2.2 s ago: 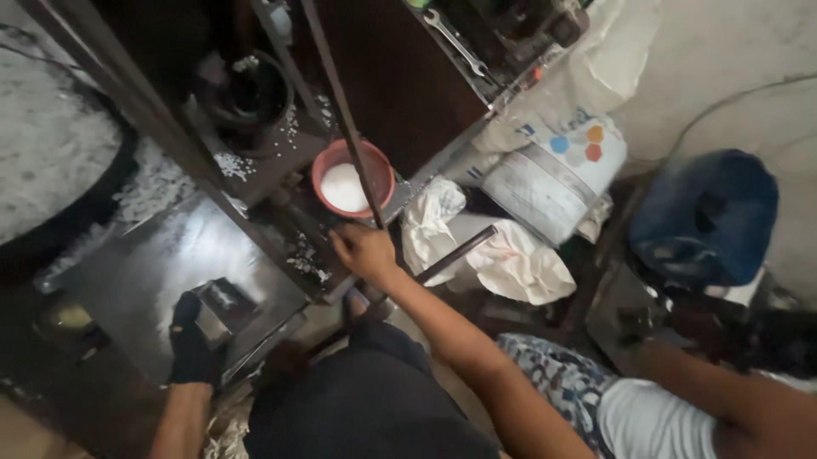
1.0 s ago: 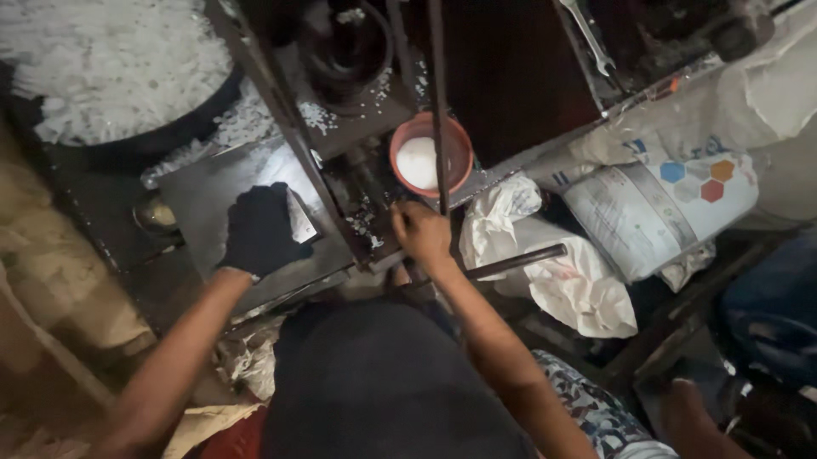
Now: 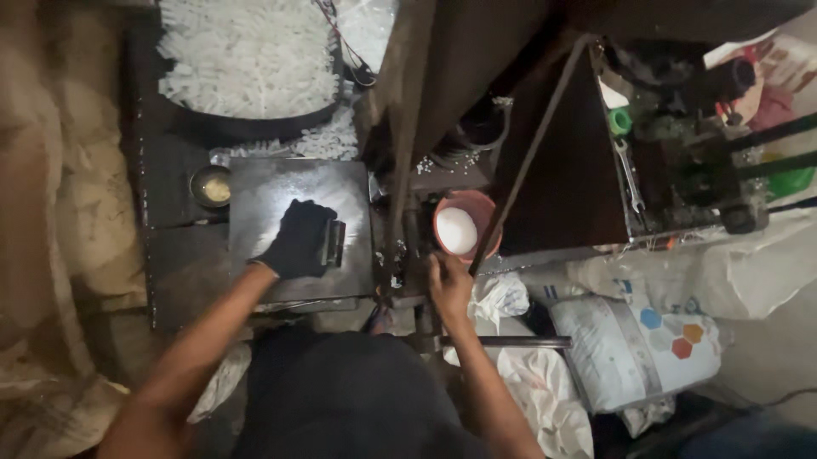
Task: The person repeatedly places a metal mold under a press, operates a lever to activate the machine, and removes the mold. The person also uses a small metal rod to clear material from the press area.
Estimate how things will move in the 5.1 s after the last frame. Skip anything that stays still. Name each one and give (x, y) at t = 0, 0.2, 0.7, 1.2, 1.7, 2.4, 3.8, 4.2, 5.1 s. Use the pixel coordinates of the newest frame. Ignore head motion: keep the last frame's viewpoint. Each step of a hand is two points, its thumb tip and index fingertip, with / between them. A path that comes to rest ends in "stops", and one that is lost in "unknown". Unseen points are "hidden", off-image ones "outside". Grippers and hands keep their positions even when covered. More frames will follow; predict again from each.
metal mold half with pins: (327, 242) (297, 228) (293, 225) (290, 220) (296, 230) (298, 244) (269, 290) (237, 320) (225, 338)
metal mold cavity block: (337, 242) (317, 236) (310, 235) (306, 235) (311, 213) (323, 239) (339, 231) stops
white molded plastic piece: hidden hidden hidden (315, 252) (315, 183) hidden hidden hidden hidden
left hand: (326, 262)/(333, 216) (303, 256)/(307, 201) (289, 213)/(292, 209) (292, 216)/(286, 210) (294, 243)/(284, 220) (294, 252)/(298, 219) (223, 265)/(269, 261) (201, 306)/(233, 293) (201, 331)/(211, 317)
right hand: (431, 257)/(435, 253) (401, 273)/(402, 266) (312, 242)/(311, 246) (330, 263)/(326, 267) (330, 195)/(325, 198) (329, 257)/(327, 249) (397, 246)/(350, 235) (313, 202)/(266, 222) (209, 208)/(207, 164)

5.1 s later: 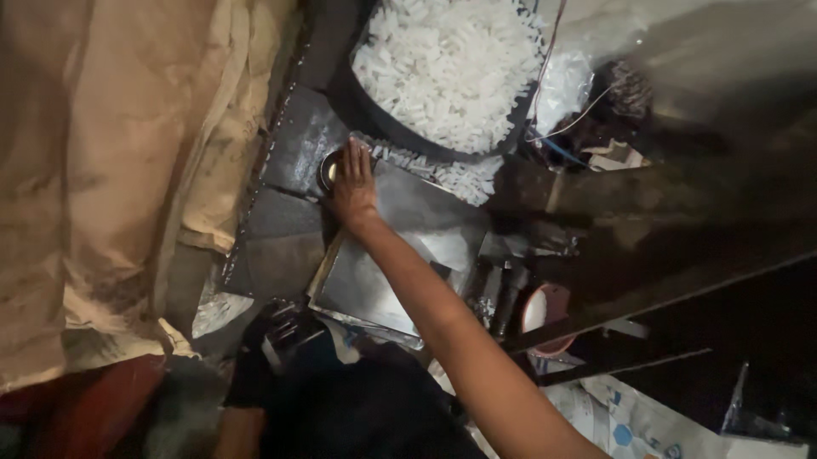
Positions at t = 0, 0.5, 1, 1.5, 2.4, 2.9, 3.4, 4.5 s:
metal mold half with pins: (286, 337) (287, 322) (367, 310) (387, 336) (371, 348) (368, 343) (362, 347) (369, 294)
left hand: (270, 322)/(278, 306) (267, 301)/(284, 288) (368, 291)/(379, 288) (391, 322)/(404, 317) (374, 333)/(383, 331) (370, 325)/(382, 316) (368, 322)/(381, 322) (388, 316)/(379, 267)
right hand: (321, 198)/(340, 155) (327, 209)/(337, 180) (408, 353)/(387, 326) (441, 384)/(423, 362) (415, 363)/(388, 338) (413, 367)/(396, 344) (419, 382)/(394, 362) (418, 362)/(417, 339)

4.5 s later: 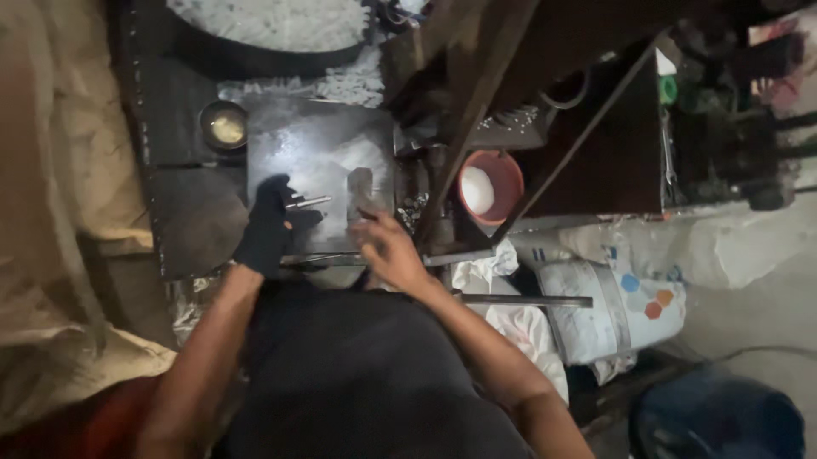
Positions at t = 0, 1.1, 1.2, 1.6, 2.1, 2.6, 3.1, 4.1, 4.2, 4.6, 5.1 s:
metal mold half with pins: (296, 209) (312, 177) (312, 176) (312, 179) (319, 193) (314, 185) (322, 183) stops
metal mold cavity block: (360, 194) (348, 187) (347, 186) (335, 186) (332, 191) (328, 171) (339, 171) stops
left hand: (316, 217)/(290, 178) (296, 203)/(308, 130) (295, 202)/(311, 132) (312, 214)/(308, 147) (331, 195)/(306, 176) (308, 202)/(294, 176) (309, 232)/(306, 219) (411, 163)/(399, 142) (417, 156)/(404, 142) (403, 169)/(393, 158) (307, 199)/(301, 185)
right hand: (362, 247)/(353, 227) (329, 216)/(366, 160) (330, 218)/(366, 163) (332, 217)/(358, 161) (342, 169)/(305, 148) (363, 198)/(341, 158) (371, 215)/(347, 184) (470, 214)/(476, 227) (469, 210)/(474, 224) (465, 209)/(466, 220) (361, 194)/(393, 169)

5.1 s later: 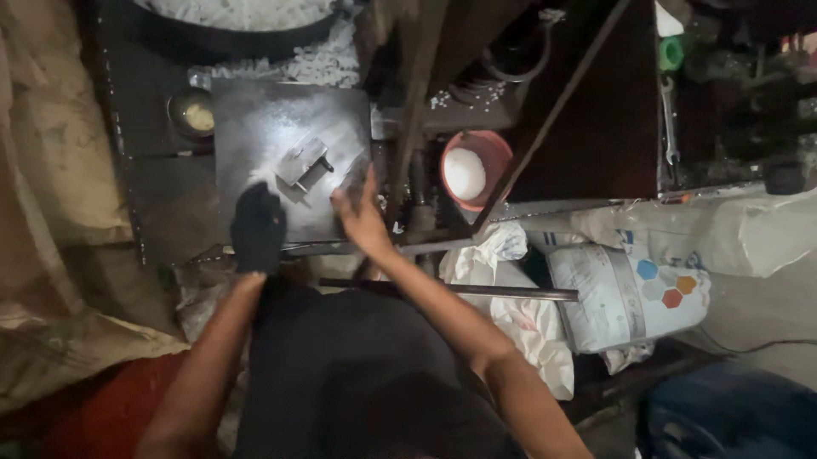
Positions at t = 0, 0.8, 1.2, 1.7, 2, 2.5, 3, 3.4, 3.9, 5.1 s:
metal mold half with pins: (296, 175) (311, 168) (364, 124) (370, 109) (375, 116) (383, 127) (394, 137) stops
metal mold cavity block: (310, 159) (325, 159) (379, 121) (384, 112) hidden hidden hidden hidden hidden hidden
steel T-bar screw handle: (431, 288) (431, 288) (431, 288) (431, 288) (431, 288) (431, 288) (421, 294) (409, 283) (428, 296) (414, 291)
left hand: (280, 202)/(273, 188) (326, 187)/(301, 156) (371, 149)/(355, 108) (378, 128)/(365, 107) (397, 120)/(388, 97) (374, 141)/(380, 130) (293, 244)/(298, 235) (317, 299)/(306, 280) (313, 318)/(313, 305) (398, 196)/(402, 201)
right hand: (336, 195)/(372, 166) (381, 224)/(378, 216) (444, 199)/(447, 196) (440, 196)/(444, 194) (440, 195)/(443, 195) (445, 203)/(449, 202) (463, 277)/(471, 266) (396, 298)/(394, 292) (585, 258)/(573, 261) (742, 206)/(749, 199)

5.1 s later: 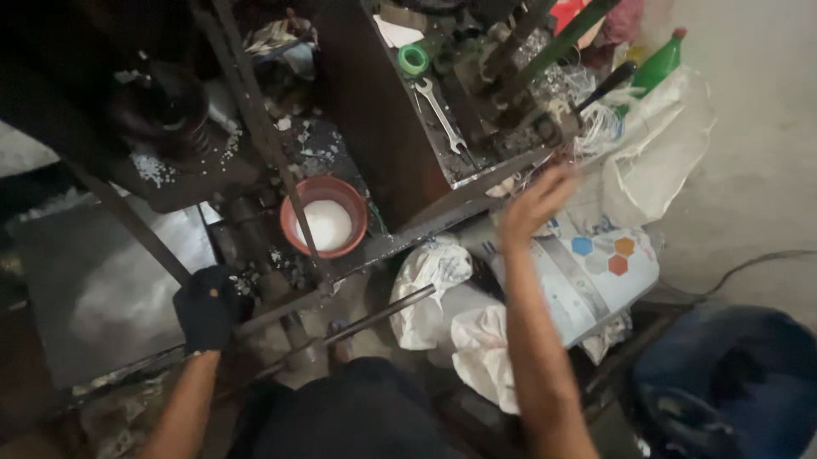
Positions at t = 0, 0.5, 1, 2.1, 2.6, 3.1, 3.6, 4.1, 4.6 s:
steel T-bar screw handle: (306, 349) (306, 349) (306, 349) (306, 349) (306, 349) (306, 349) (323, 348) (327, 341) (344, 349)
short black control lever: (608, 85) (595, 101) (595, 92) (604, 93) (616, 134) (620, 106) (625, 80) hidden hidden
left hand: (218, 269)/(232, 272) (228, 270)/(233, 266) (225, 269)/(235, 266) (223, 263)/(235, 264) (228, 268)/(237, 262) (234, 322)/(219, 303) (238, 396)/(239, 375) (222, 395)/(214, 390) (259, 364)/(264, 360)
right hand: (551, 172)/(563, 163) (593, 19)/(595, 35) (598, 15)/(602, 33) (603, 7)/(597, 39) (635, 113)/(632, 138) (635, 127)/(653, 121) (448, 260)/(444, 276) (450, 257)/(449, 273) (223, 422)/(217, 426)

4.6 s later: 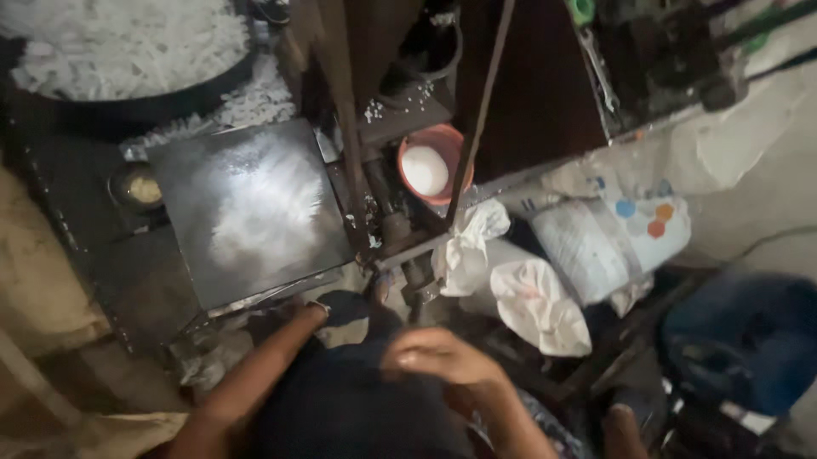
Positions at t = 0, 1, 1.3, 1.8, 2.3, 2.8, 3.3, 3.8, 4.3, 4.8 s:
metal mold half with pins: (327, 144) (310, 181) (300, 183) (283, 188) (258, 223) (260, 225) (262, 226) (257, 225) (275, 231) (275, 231)
metal mold cavity block: hidden hidden hidden (298, 183) (272, 211) (274, 213) (275, 210) (268, 208) (286, 216) (286, 216)
steel T-bar screw handle: (419, 296) (435, 290) stops
left hand: (355, 308)/(355, 304) (318, 204)/(310, 184) (328, 172)/(316, 149) (290, 201)/(273, 178) (276, 241)/(239, 218) (277, 239)/(238, 215) (253, 239)/(236, 223) (241, 287)/(241, 281) (311, 242)/(301, 214) (336, 169)/(329, 154)
right hand: (406, 359)/(397, 363) (396, 153)/(397, 148) (376, 155)/(369, 153) (366, 150)/(371, 131) (372, 141)/(379, 139) (428, 148)/(422, 148) (384, 224)/(385, 214) (265, 251)/(296, 195) (325, 258)/(322, 235) (405, 208)/(410, 208)

